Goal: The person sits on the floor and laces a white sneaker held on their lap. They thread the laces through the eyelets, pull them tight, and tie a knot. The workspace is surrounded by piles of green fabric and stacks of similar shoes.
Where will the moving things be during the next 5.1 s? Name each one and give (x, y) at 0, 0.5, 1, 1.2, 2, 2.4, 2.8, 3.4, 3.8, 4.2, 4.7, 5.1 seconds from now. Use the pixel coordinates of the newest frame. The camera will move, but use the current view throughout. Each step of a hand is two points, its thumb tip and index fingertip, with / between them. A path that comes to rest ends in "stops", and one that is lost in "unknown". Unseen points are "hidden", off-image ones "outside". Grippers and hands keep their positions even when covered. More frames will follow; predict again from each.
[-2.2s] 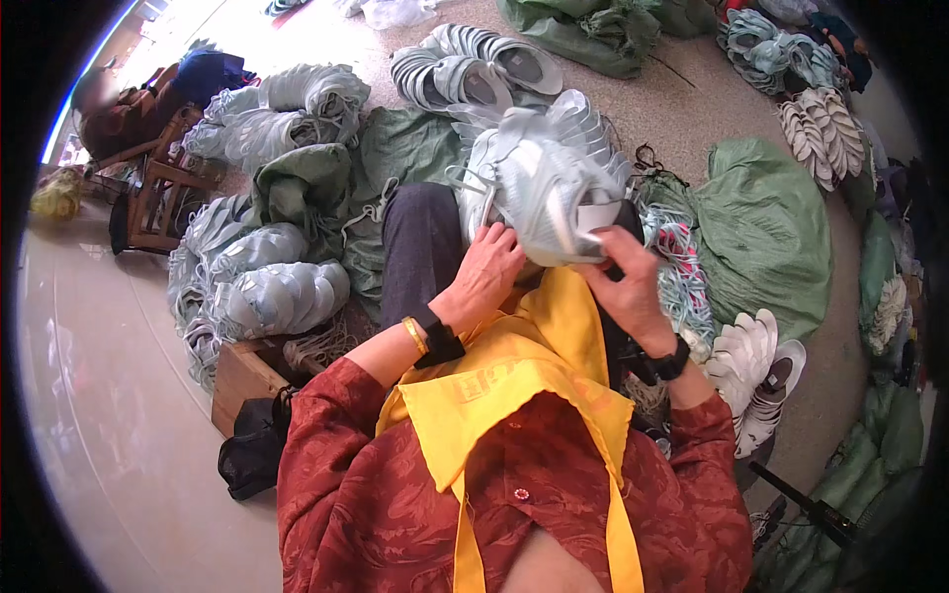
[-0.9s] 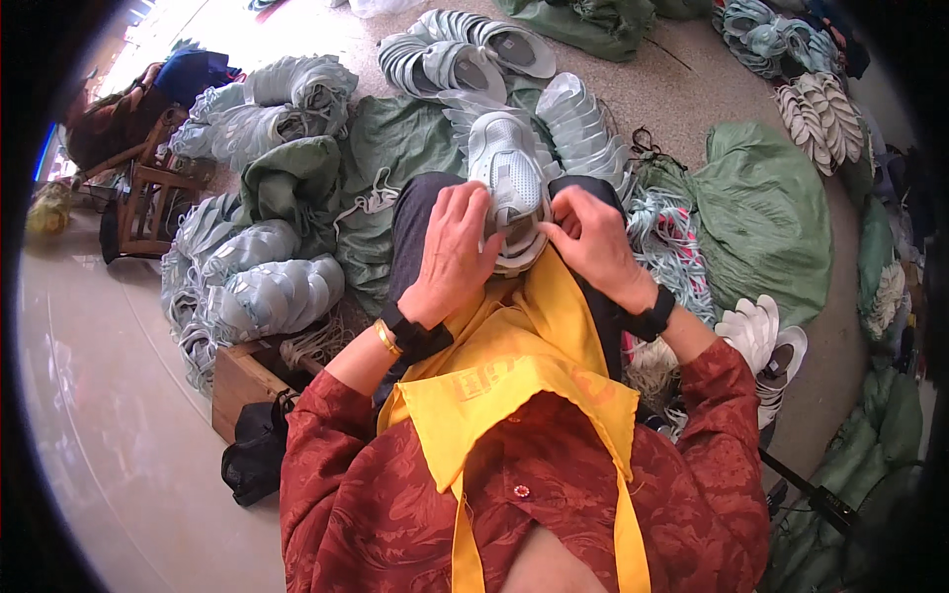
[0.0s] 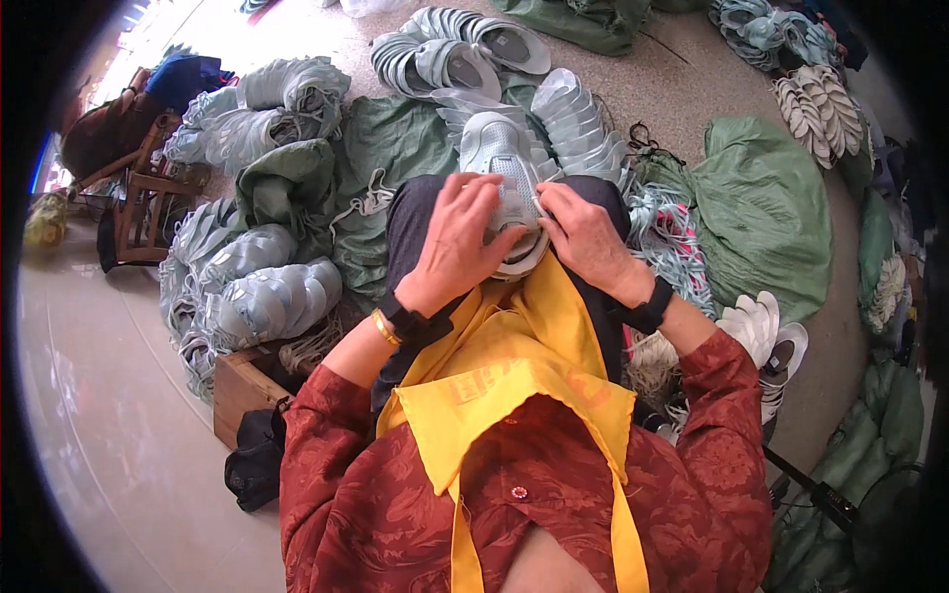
pale blue-grey flat shoelace: hidden hidden hidden hidden (658, 214) (684, 190) (675, 171) (606, 159) (601, 196) (569, 212) (512, 195) (509, 208)
left hand: (512, 226)/(501, 201) (486, 223)/(482, 202) (477, 229)/(467, 215) (474, 231)/(464, 217) (475, 223)/(466, 213) (479, 216)/(471, 205) (563, 152)/(562, 141) (518, 153)/(508, 181) (495, 187)/(487, 213) (524, 213)/(515, 221) (490, 197)/(471, 184) (486, 214)/(474, 199)
right hand: (547, 219)/(545, 197) (537, 235)/(535, 211) (636, 219)/(639, 214) (633, 207)/(639, 203) (659, 209)/(655, 206) (689, 175)/(686, 166) (668, 133)/(660, 121) (700, 160)/(696, 152) (724, 200)/(720, 192) (600, 192)/(589, 174) (534, 198)/(535, 189) (538, 210)/(539, 202)

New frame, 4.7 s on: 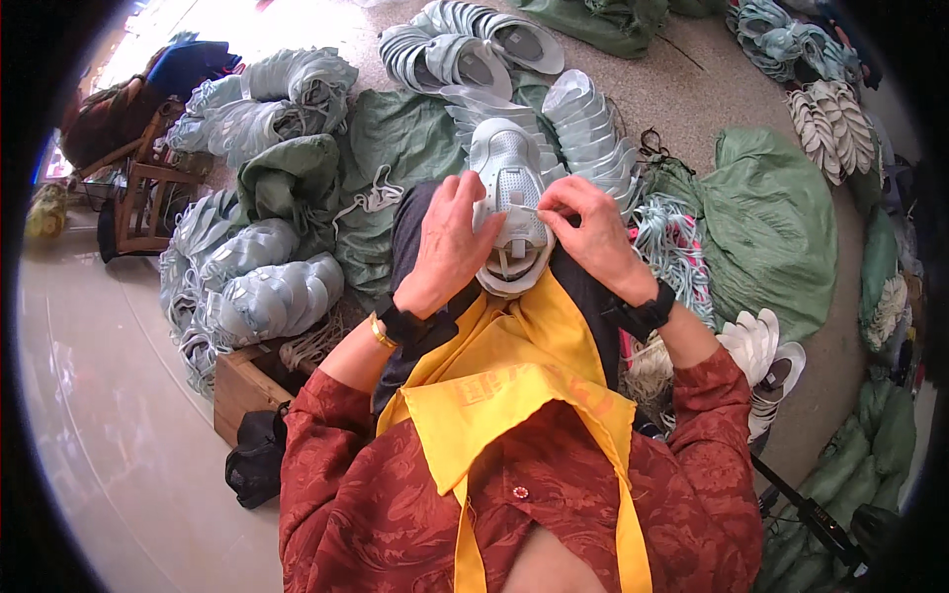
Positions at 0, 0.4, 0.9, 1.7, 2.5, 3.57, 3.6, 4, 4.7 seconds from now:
pale blue-grey flat shoelace: (522, 209) (517, 222) (540, 192) (543, 188) (527, 182) (509, 180) (511, 179) (502, 179) (497, 182)
left hand: (499, 209)/(480, 196) (494, 226)/(483, 211) (501, 204)/(482, 195) (510, 185)/(489, 181) (508, 185)/(485, 182) (498, 181)/(495, 173) (498, 180)/(496, 172) (412, 188)/(407, 187) (420, 200)/(415, 195)
right hand: (544, 213)/(546, 204) (548, 226)/(549, 218) (547, 192)/(552, 193) (538, 183)/(543, 181) (521, 180)/(526, 179) (520, 179)/(524, 172) (520, 178)/(524, 172) (555, 196)/(550, 184) (548, 183)/(551, 178)

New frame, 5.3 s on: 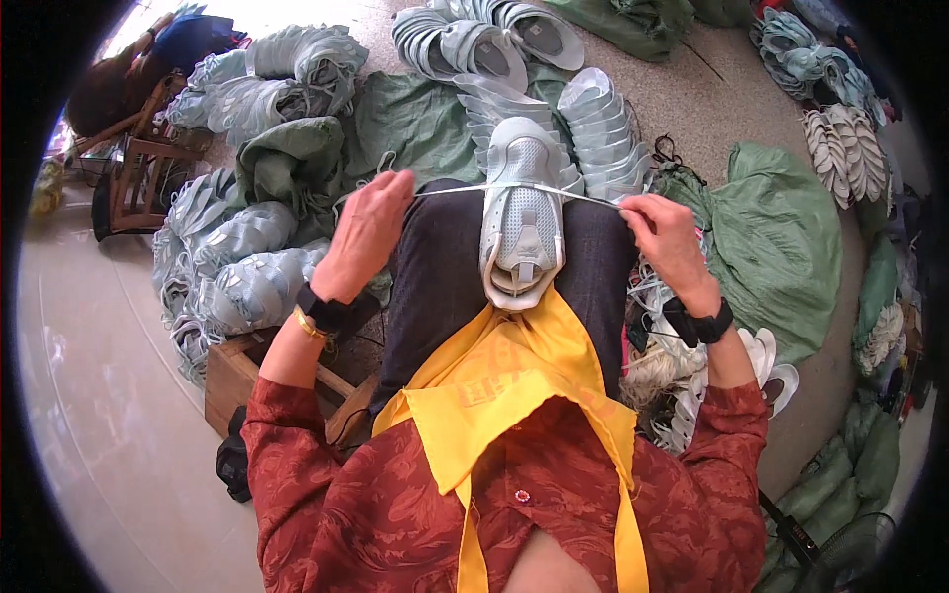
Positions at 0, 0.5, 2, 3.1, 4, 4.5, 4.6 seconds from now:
left hand: (405, 195)/(405, 187) (171, 225)/(172, 229) (156, 204)/(159, 206) (484, 191)/(481, 190) (491, 185)/(486, 186) stops
right hand: (628, 212)/(627, 205) (716, 255)/(711, 247) (801, 254)/(795, 251) (562, 174)/(554, 166) (555, 186)/(555, 179) stops

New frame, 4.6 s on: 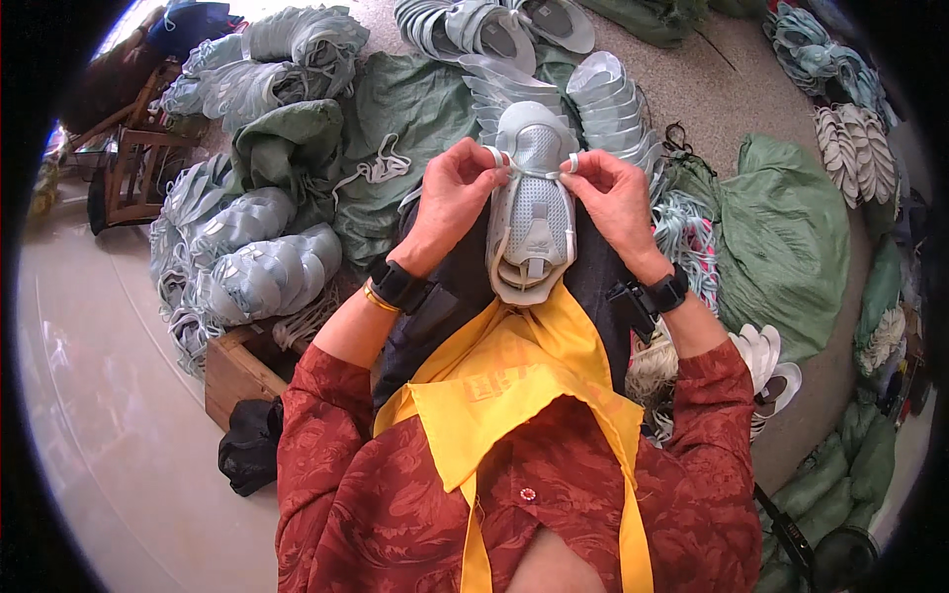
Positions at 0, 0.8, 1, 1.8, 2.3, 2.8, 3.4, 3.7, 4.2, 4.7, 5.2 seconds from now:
pale blue-grey flat shoelace: (535, 175) (536, 173) (534, 172) (540, 176) (543, 177) (541, 177) (537, 175) (535, 175) (519, 178) (520, 175) (581, 240)
left hand: (504, 169)/(497, 169) (507, 172)/(497, 167) (508, 169)/(497, 163) (546, 189)/(509, 171) (546, 192)/(516, 158) (549, 187)/(516, 164) (528, 197)/(505, 173) (514, 195)/(509, 172) (505, 185)/(507, 171) (505, 181)/(507, 169) (529, 197)/(529, 174)
right hand: (564, 175)/(565, 168) (567, 173)/(573, 169) (563, 174)/(570, 166) (571, 186)/(569, 169) (576, 186)/(574, 169) (571, 184)/(570, 173) (570, 186)/(567, 181) (565, 182)/(564, 177) (525, 187)/(530, 179) (528, 179)/(536, 177) (639, 289)/(646, 287)

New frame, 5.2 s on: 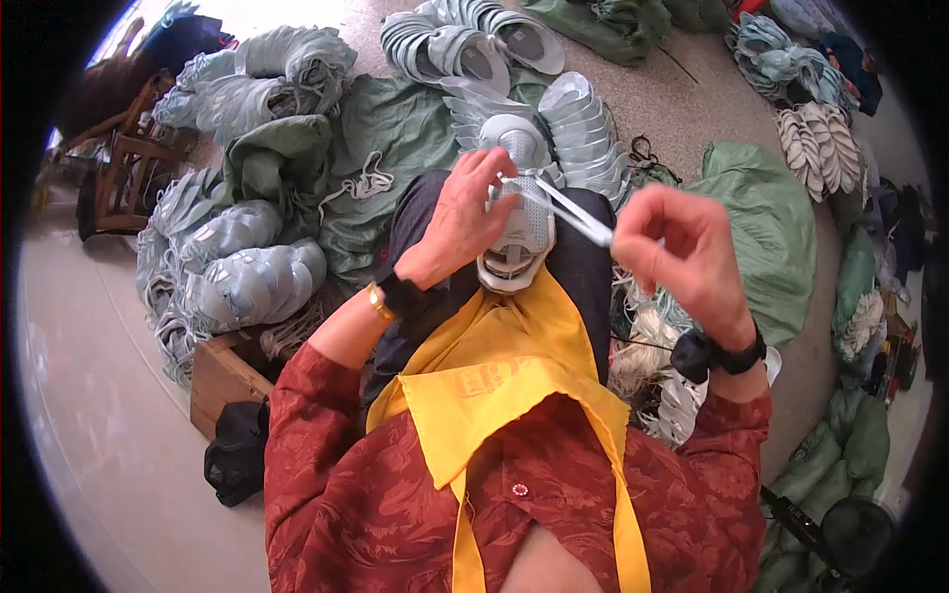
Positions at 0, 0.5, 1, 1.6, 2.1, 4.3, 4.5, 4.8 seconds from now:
pale grey-white sneaker upper: (517, 205) (538, 224) (538, 224) (538, 224) (514, 210) stops
pale blue-grey flat shoelace: (560, 208) (588, 162) (593, 140) (577, 143) (529, 132) (520, 128) (586, 183) (594, 189)
left hand: (511, 193)/(511, 171) (557, 168)/(553, 168) (584, 157)/(582, 162) (574, 153)/(569, 152) (498, 199)/(481, 181) (490, 180)/(462, 179) (429, 177)/(411, 193) (337, 178)/(341, 203)
right hand: (613, 245)/(619, 243) (635, 142)/(624, 130) (608, 109)/(589, 101) (579, 140)/(576, 137) (566, 140)/(570, 143) unknown

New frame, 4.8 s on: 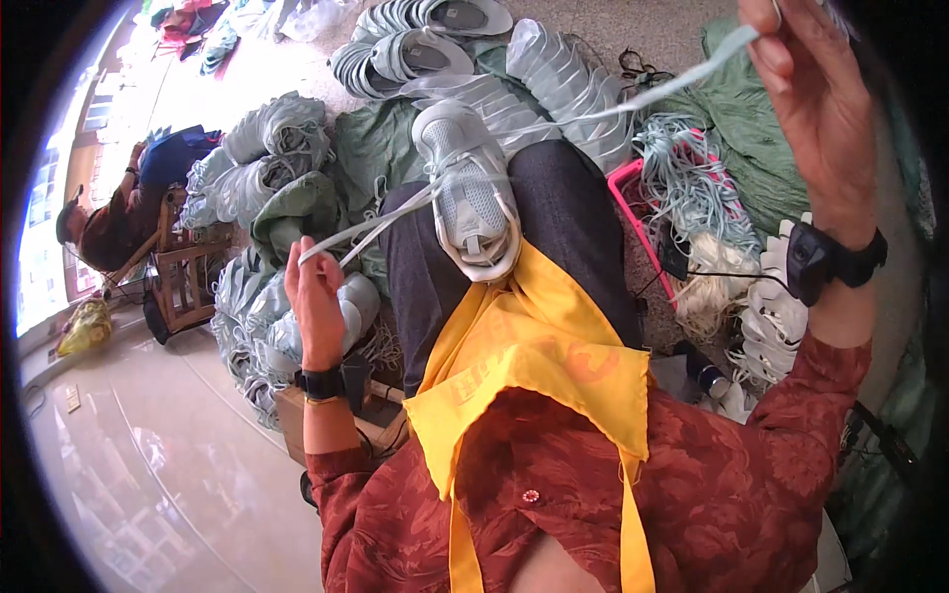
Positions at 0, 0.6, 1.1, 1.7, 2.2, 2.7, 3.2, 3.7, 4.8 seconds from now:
pale grey-white sneaker upper: (469, 191) (469, 191) (469, 191) (462, 188) (453, 185) (433, 175) (452, 200) (461, 194) (452, 191)
pale blue-grey flat shoelace: (463, 160) (473, 150) (458, 166) (450, 187) (469, 204) (440, 176) (438, 167) (444, 164) (457, 178)
left hand: (305, 239)/(317, 256) (275, 295)/(290, 303) (349, 303)/(353, 322) (435, 238)/(423, 232) (474, 259)/(461, 251) (427, 207)/(411, 207) (411, 168)/(397, 166) (416, 167)/(402, 167) (405, 241)/(395, 238)
right hand: outside (762, 111)/(743, 101) (590, 193)/(583, 186) (477, 159)/(473, 149) (481, 163)/(475, 156) (480, 195)/(467, 188) (473, 181)/(461, 176) (480, 159)/(467, 156) (628, 177)/(628, 169)

